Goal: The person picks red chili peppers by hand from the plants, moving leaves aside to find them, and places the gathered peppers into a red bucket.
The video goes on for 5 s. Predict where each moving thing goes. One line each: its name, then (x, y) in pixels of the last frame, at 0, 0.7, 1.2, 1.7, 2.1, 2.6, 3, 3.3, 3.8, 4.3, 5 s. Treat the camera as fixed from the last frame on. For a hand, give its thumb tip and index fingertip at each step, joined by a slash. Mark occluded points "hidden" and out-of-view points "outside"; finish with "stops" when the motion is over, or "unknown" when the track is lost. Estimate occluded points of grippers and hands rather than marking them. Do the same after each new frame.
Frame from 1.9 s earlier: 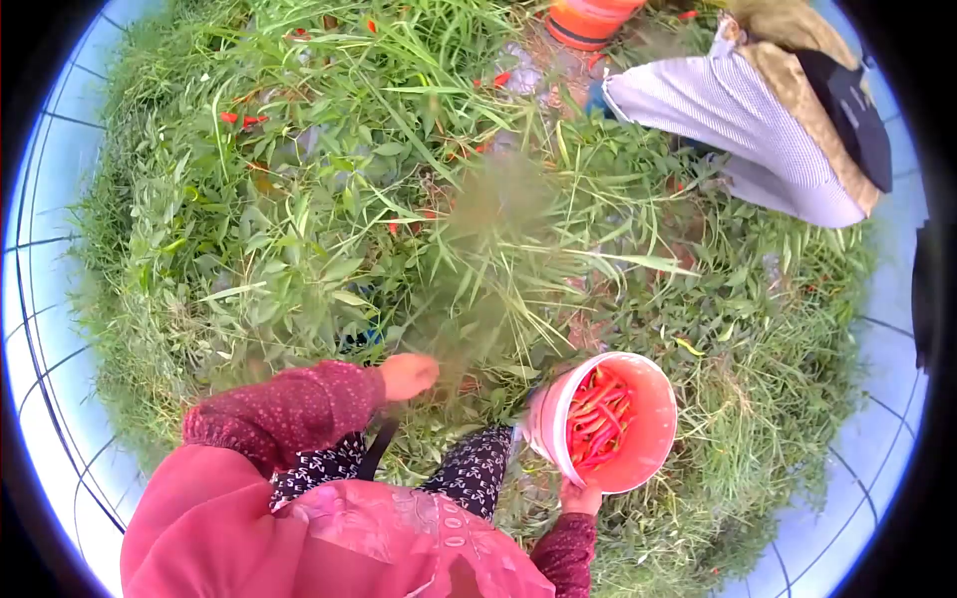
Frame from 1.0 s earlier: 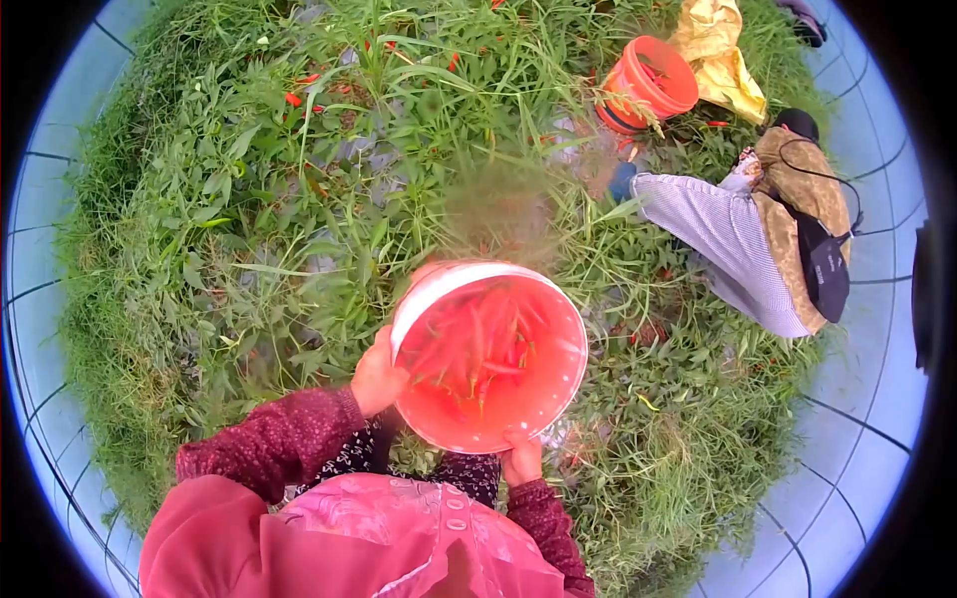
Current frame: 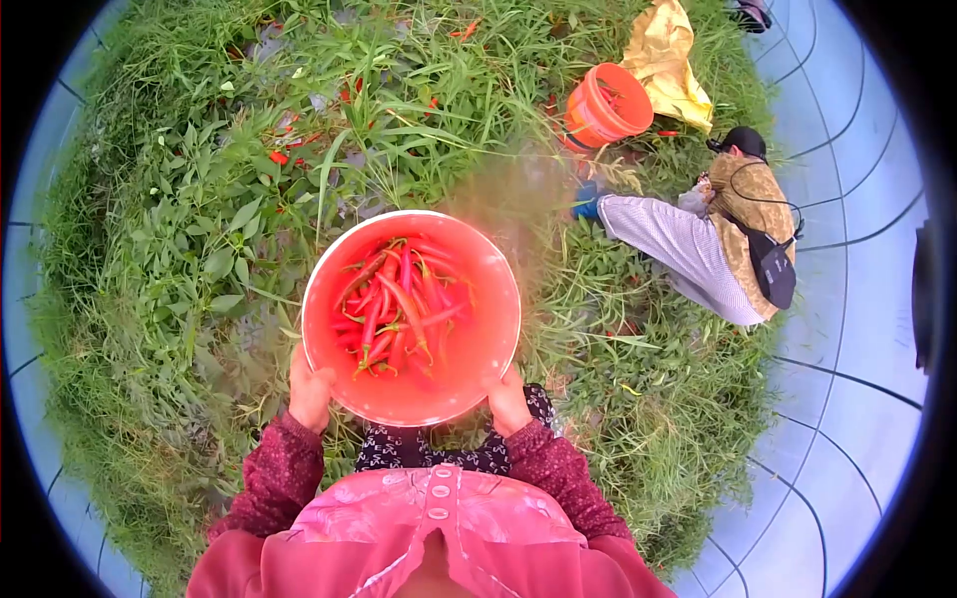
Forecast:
pinkish-red bucket with white rim: (411, 317) (455, 263) (557, 249) (601, 276) (613, 315) (596, 324) (582, 330) (584, 327) (575, 313) stops
left hand: (334, 376)/(327, 333) (442, 287)/(425, 256) (539, 223)/(527, 199) (573, 237)/(563, 220) (586, 276)/(583, 262) (579, 287)/(576, 274) (571, 231)/(568, 228) (484, 166)/(477, 154) (357, 269)/(349, 271) (351, 327)/(347, 327) (373, 322)/(366, 307)
right hand: (482, 379)/(483, 354) (532, 289)/(524, 279) (603, 288)/(601, 282) (622, 320)/(622, 314) (624, 359)/(625, 354) (599, 367)/(600, 364) (587, 365)/(583, 372) (576, 346)/(578, 356) (559, 283)/(556, 286) (466, 196)/(466, 187) (460, 294)/(453, 284)

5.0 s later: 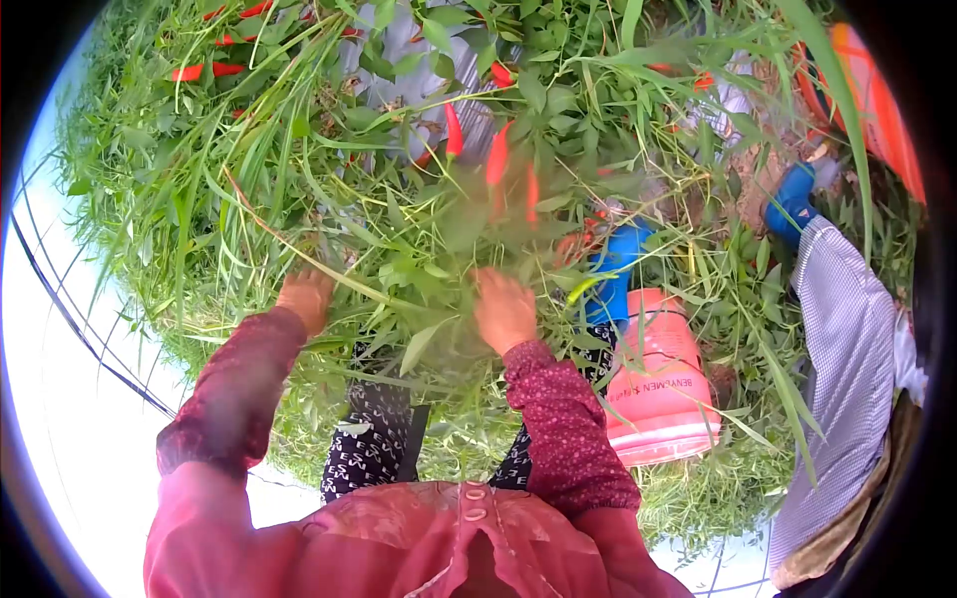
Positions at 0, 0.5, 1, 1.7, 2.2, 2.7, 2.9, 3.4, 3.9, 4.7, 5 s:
bunch of red chili peppers: (498, 158) (498, 158) (498, 158) (521, 242) (467, 154) (462, 162) (471, 178) (478, 172) (523, 222) (541, 256) (504, 273)
left hand: (323, 314)/(323, 281) (489, 216)/(487, 190) (465, 245)/(466, 222) (460, 253)/(465, 226) (444, 257)/(447, 238) (436, 269)/(440, 252) (437, 269)/(441, 253) (443, 267)/(448, 251) (451, 248)/(454, 221) (451, 300)/(456, 291) (441, 309)/(448, 300)
right hand: (481, 303)/(482, 274) (473, 298)/(478, 269) (538, 224)/(535, 213) (473, 248)/(477, 238) (453, 179)/(457, 177) (438, 172)/(448, 171) (479, 197)/(486, 187) (485, 203)/(502, 190) (506, 255)/(521, 223) (529, 274)/(528, 268) (504, 295)/(498, 289)

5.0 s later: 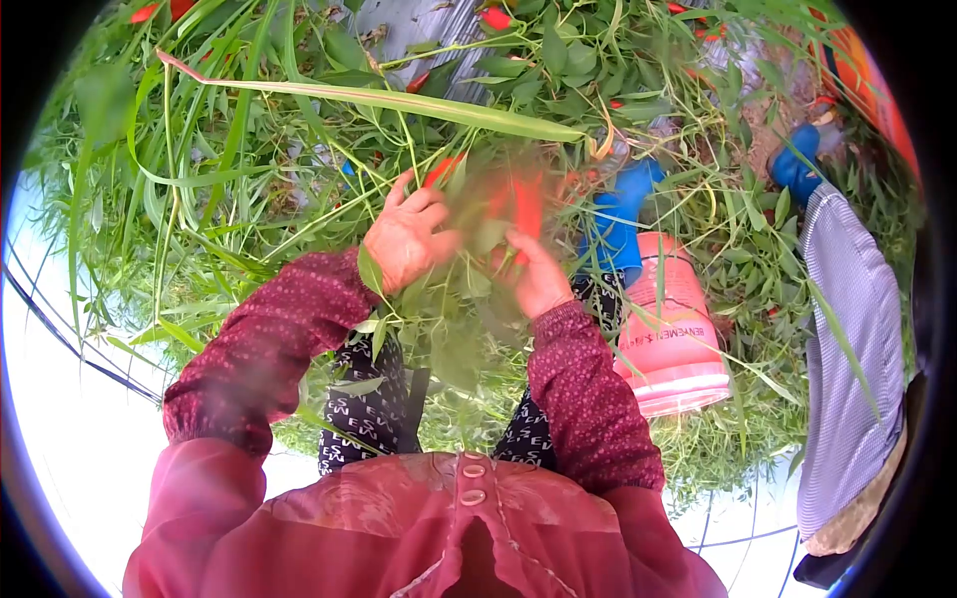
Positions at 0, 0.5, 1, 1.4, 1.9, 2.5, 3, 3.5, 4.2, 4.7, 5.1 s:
bunch of red chili peppers: (523, 203) (607, 250) (484, 183) (483, 186) (624, 270) (650, 426) hidden hidden hidden hidden hidden
small bunch of red chili peppers: (495, 18) (495, 18) (495, 18) (495, 18) (495, 18) (495, 18) (495, 18) (495, 18) (464, 98) (473, 108) (568, 153)
left hand: (442, 250)/(452, 238) (425, 259)/(429, 241) (433, 271)/(427, 253) (433, 270)/(426, 253) (441, 256)/(460, 236) (442, 248)/(458, 228) (458, 230)/(490, 199) (508, 32)/(489, 24) (430, 164)/(442, 140) (433, 183)/(440, 164) (435, 173)/(447, 152)
right hand: (516, 232)/(507, 225) (608, 273)/(586, 240) (463, 209)/(456, 201) (464, 196)/(439, 195) (617, 302)/(601, 281) (652, 433)/(651, 431) (514, 139)/(506, 94) (464, 206)/(465, 179) (468, 108)/(469, 104) (444, 123)/(461, 105) (545, 122)/(551, 117)

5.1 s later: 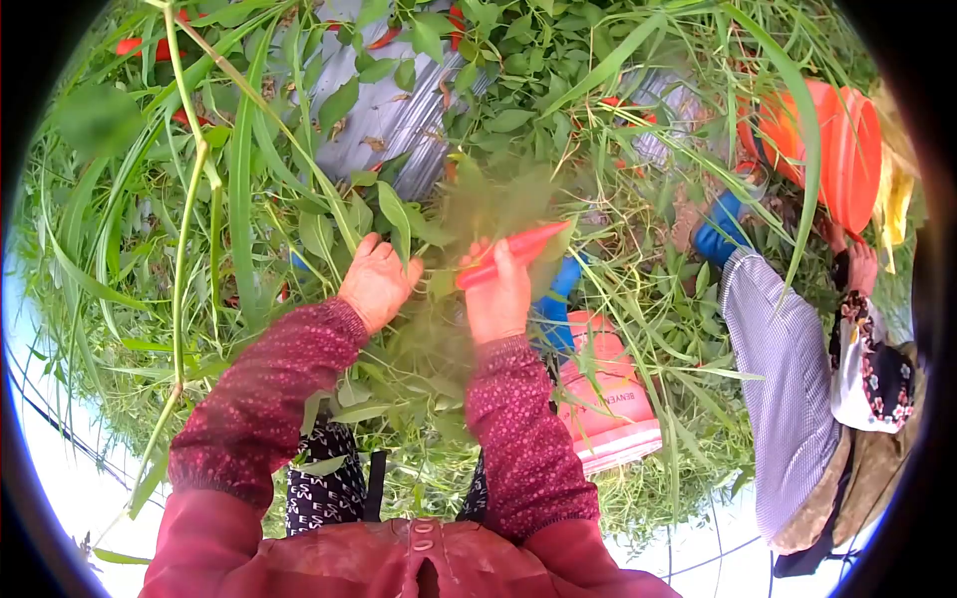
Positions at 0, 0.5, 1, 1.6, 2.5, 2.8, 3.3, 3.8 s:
small bunch of red chili peppers: (511, 254) (621, 378) (589, 473) hidden hidden hidden hidden hidden
left hand: (399, 280)/(410, 260) (403, 271)/(416, 246) (459, 269)/(486, 236) (357, 362)/(376, 331) (381, 370)/(391, 364) (388, 245)/(398, 227) (258, 282)/(257, 253) (250, 319)/(246, 297)
right hand: (505, 245)/(508, 236) (623, 396)/(617, 374) (580, 480)/(583, 478) (581, 264)/(573, 241) (354, 350)/(343, 336) (351, 389)/(342, 381) (587, 186)/(594, 177) (524, 191)/(545, 159)

